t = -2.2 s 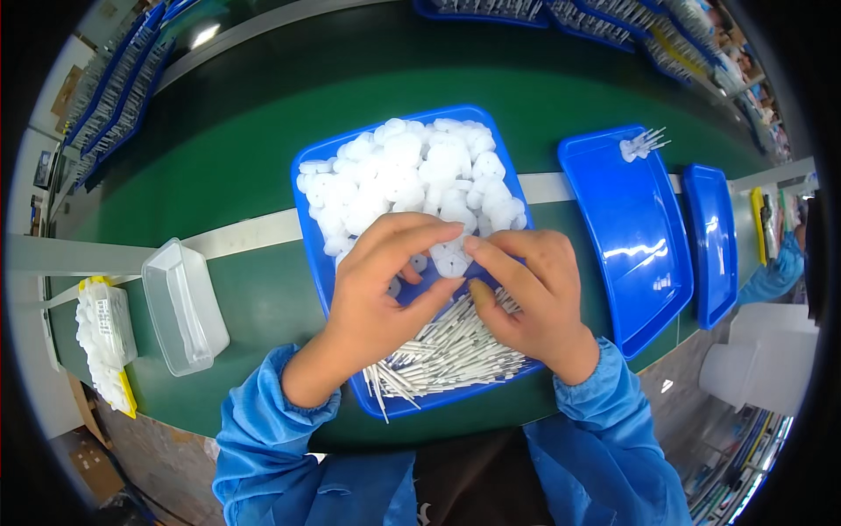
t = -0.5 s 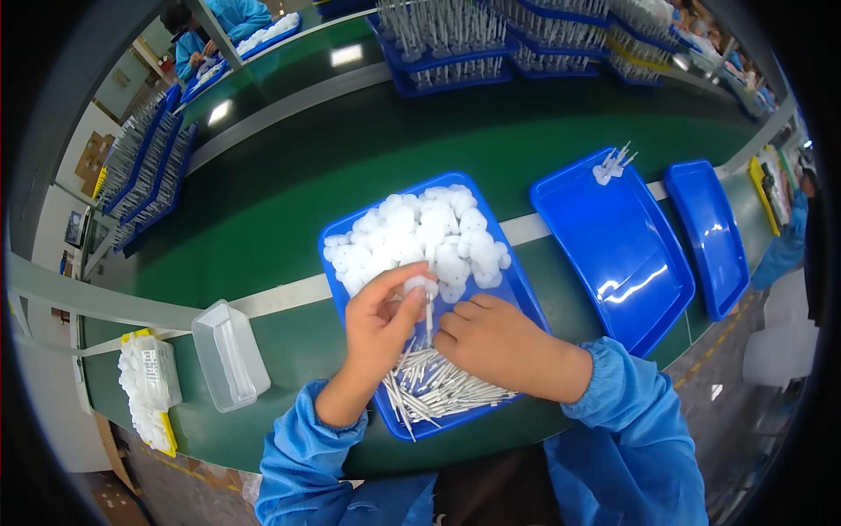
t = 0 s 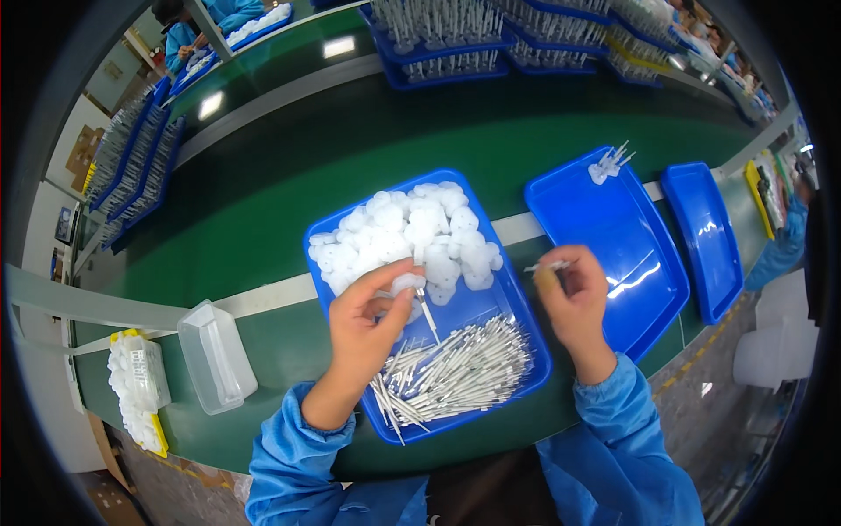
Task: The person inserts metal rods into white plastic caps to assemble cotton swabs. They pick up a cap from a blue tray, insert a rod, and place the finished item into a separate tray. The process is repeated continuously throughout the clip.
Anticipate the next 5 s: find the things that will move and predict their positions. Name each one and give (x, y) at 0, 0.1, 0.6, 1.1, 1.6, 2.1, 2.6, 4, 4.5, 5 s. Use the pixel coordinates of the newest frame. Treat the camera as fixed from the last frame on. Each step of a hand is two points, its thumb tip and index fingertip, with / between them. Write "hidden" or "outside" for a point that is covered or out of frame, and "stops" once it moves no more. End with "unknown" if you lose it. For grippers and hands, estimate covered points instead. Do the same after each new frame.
white plastic cap: (407, 284) (406, 286) (417, 292) (413, 287) (407, 277) (400, 285) (424, 293) (433, 309) (437, 305) (411, 292)
thin white metal-tipped rod: (428, 317) (428, 320) (436, 321) (429, 321) (433, 301) (426, 310) (446, 320) hidden hidden (414, 329)
thin white metal-tipped rod: (548, 266) (563, 259) (439, 290) (452, 293) (453, 290) (448, 292) (462, 299) hidden hidden (428, 323)
left hand: (409, 295)/(408, 261) (409, 295)/(408, 263) (417, 304)/(422, 271) (412, 302)/(416, 264) (411, 296)/(407, 258) (407, 294)/(408, 262) (420, 307)/(426, 275) (443, 331)/(435, 281) (442, 332)/(434, 266) (400, 298)/(411, 270)
right hand: (533, 271)/(539, 262) (553, 262)/(559, 252) (450, 291)/(442, 279) (449, 302)/(448, 284) (452, 302)/(449, 283) (442, 303)/(438, 280) (445, 304)/(447, 293) (473, 319)/(448, 300) (477, 317)/(442, 291) (479, 354)/(457, 341)

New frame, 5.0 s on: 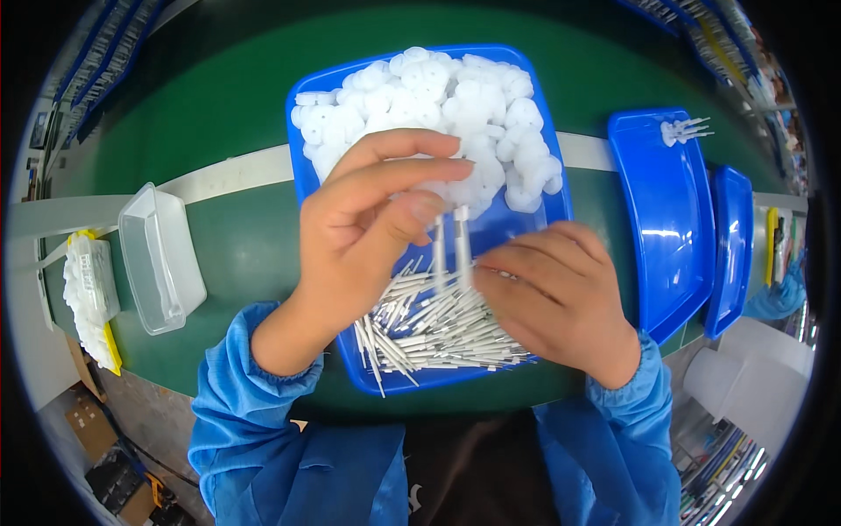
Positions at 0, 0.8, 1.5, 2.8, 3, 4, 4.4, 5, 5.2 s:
white plastic cap: (447, 195) (459, 190) (450, 186) (476, 208) (474, 210) (478, 218) (495, 239) (462, 235) (476, 231)
thin white metal-tipped rod: (439, 252) (463, 248) (455, 237) hidden hidden hidden hidden hidden hidden
thin white metal-tipped rod: (463, 247) (481, 245) (465, 232) hidden hidden hidden hidden hidden hidden
left hand: (428, 200)/(454, 161) (431, 234)/(475, 155) (425, 215)/(456, 162) (436, 238)/(470, 188) (437, 243)/(469, 190) (473, 249)/(481, 186) (474, 263)/(498, 207) (405, 260)/(450, 215) (412, 248)/(451, 209)
right hand: (505, 298)/(485, 276) (515, 236)/(512, 203) (499, 238)/(498, 209) (485, 227)/(495, 217) (483, 228)/(492, 216) (522, 264)/(497, 235) (519, 253)/(517, 211) (486, 262)/(487, 245) (492, 255)/(496, 237)

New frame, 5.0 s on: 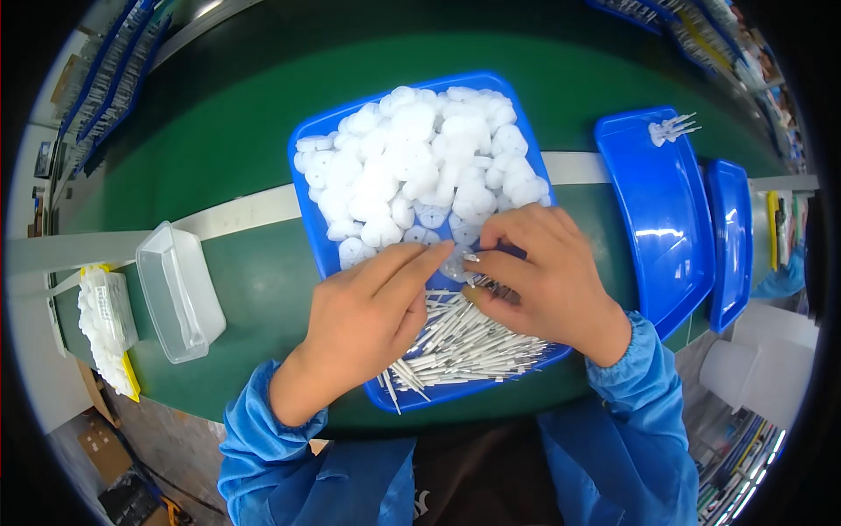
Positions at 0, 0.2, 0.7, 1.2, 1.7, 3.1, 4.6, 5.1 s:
white plastic cap: (456, 264) (466, 259) (653, 143) stops
white plastic cap: hidden hidden (406, 269) (406, 269) hidden (439, 195) (462, 227) (476, 243)
thin white metal-tipped rod: hidden hidden hidden hidden hidden (500, 230) (510, 252) (494, 243)
left hand: (409, 286)/(447, 243) (414, 275)/(447, 237) (334, 306)/(342, 275) (342, 271)/(354, 236) (394, 281)/(419, 244) (442, 216)/(447, 164) (466, 255)/(468, 186) (465, 274)/(491, 199)
right hand: (484, 283)/(483, 268) (490, 276)/(492, 259) (656, 159)/(662, 158) (655, 179)/(659, 167) (444, 295)/(440, 283) (487, 232)/(490, 213) (494, 252)/(494, 218) (508, 257)/(490, 217)

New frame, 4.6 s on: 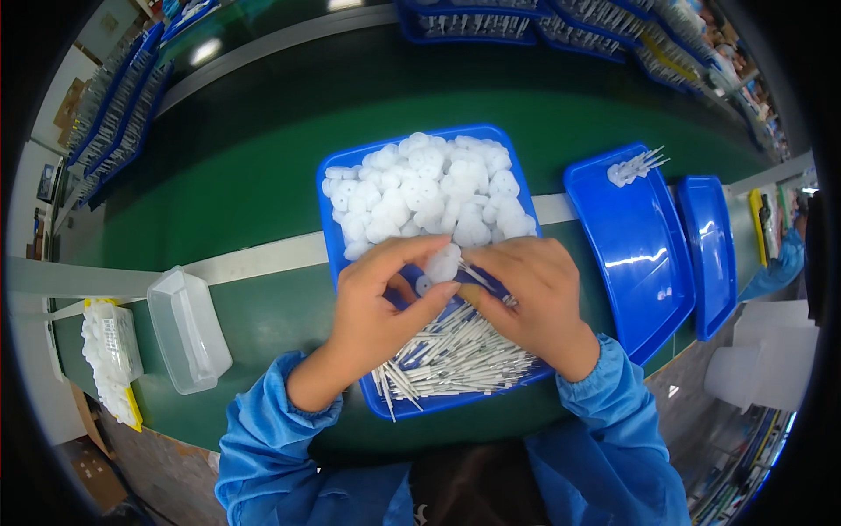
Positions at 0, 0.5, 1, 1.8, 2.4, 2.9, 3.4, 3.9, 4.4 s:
white plastic cap: (443, 263) (455, 276) (431, 254) (414, 248) (435, 259) (432, 249) (429, 244) (434, 246) (436, 247)
thin white metal-tipped rod: (485, 281) (470, 275) (454, 268) (433, 293) (443, 299) (440, 290) (451, 281) (447, 284) (455, 285)
left hand: (449, 287)/(446, 229) (448, 303)/(464, 239) (432, 278)/(442, 232) (421, 261)/(429, 226) (434, 274)/(445, 234) (430, 265)/(436, 227) (425, 264)/(434, 223) (424, 265)/(435, 228) (426, 269)/(436, 230)
right hand: (472, 283)/(469, 254) (485, 287)/(464, 253) (487, 332)/(468, 322) (483, 301)/(484, 286) (472, 277)/(473, 265) (480, 279)/(483, 266) (470, 275)/(469, 256) (474, 269)/(475, 253) (467, 273)/(471, 259)

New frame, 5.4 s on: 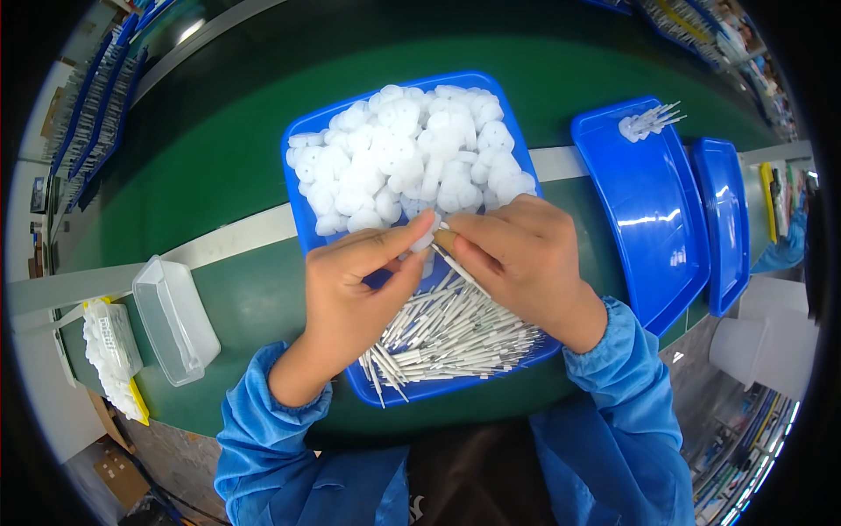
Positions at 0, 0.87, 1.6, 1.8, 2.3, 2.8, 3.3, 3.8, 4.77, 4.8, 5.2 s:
white plastic cap: (426, 233) (422, 246) (371, 231) (371, 214) (413, 229) (416, 230) (420, 229) (435, 238) (424, 262) (424, 261) (437, 261)
thin white metal-tipped rod: (455, 266) hidden (381, 284) (402, 262) (414, 277) (448, 271) (436, 267) hidden hidden hidden hidden
thin white metal-tipped rod: hidden hidden (413, 271) (437, 248) (437, 276) (441, 268) (444, 261) hidden hidden hidden hidden
thin white metal-tipped rod: hidden hidden hidden (490, 275) (477, 257) (481, 250) (468, 248) hidden hidden hidden hidden
left hand: (413, 259)/(428, 212) (435, 275)/(444, 208) (387, 229)/(395, 188) (377, 245)/(393, 170) (413, 255)/(425, 197) (408, 250)/(428, 203) (408, 253)/(427, 204) (417, 267)/(441, 219) (448, 289)/(449, 225) (447, 291)/(450, 225) (449, 294)/(445, 204)
right hand: (449, 241)/(457, 231) (493, 258)/(457, 231) (450, 305)/(442, 302) (498, 279)/(489, 270) (472, 260)/(464, 240) (469, 257)/(468, 234) (458, 256)/(462, 237) (463, 249)/(472, 244) (493, 273)/(463, 254) (495, 272)/(461, 255) (509, 282)/(464, 260)

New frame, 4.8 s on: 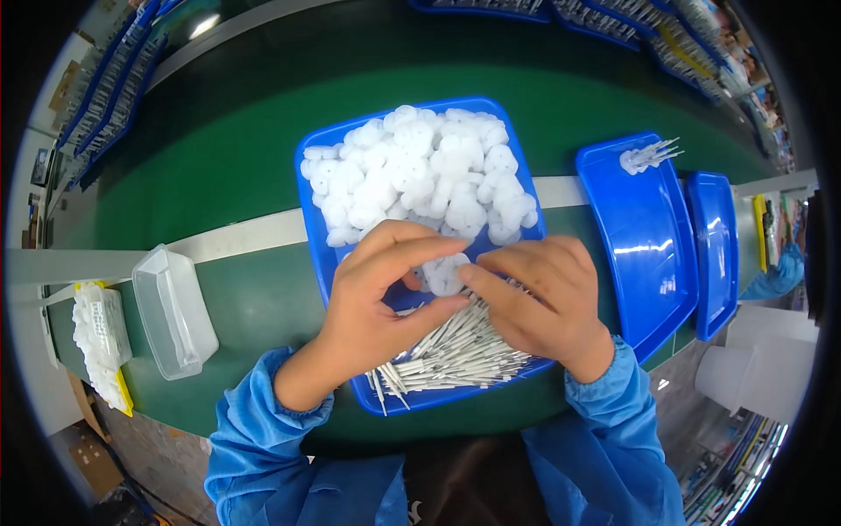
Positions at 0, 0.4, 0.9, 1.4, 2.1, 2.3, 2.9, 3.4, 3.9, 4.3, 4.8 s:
white plastic cap: (445, 272) (456, 273) (495, 285) (453, 304) (432, 295) (445, 289) (617, 173) (624, 167) stops
white plastic cap: (425, 274) (425, 274) (425, 274) hidden hidden hidden (396, 288) (402, 295) (417, 279) (384, 241) (375, 210)
left hand: (451, 305)/(461, 242) (453, 308)/(458, 222) (419, 329)/(426, 286) (415, 329)/(418, 281) (415, 300)/(439, 274) (410, 300)/(425, 271) (382, 315)/(396, 275) (389, 316)/(400, 280) (405, 299)/(416, 261) (389, 268)/(383, 199) (393, 232)/(385, 177)
right hand: (498, 290)/(470, 271) (509, 299)/(471, 276) (506, 292)/(510, 265) (487, 301)/(484, 282) (460, 302)/(460, 284) (473, 302)/(476, 288) (613, 204)/(614, 188) (656, 168)/(657, 167) (615, 194)/(609, 169) (615, 224)/(608, 212) (414, 326)/(407, 316)

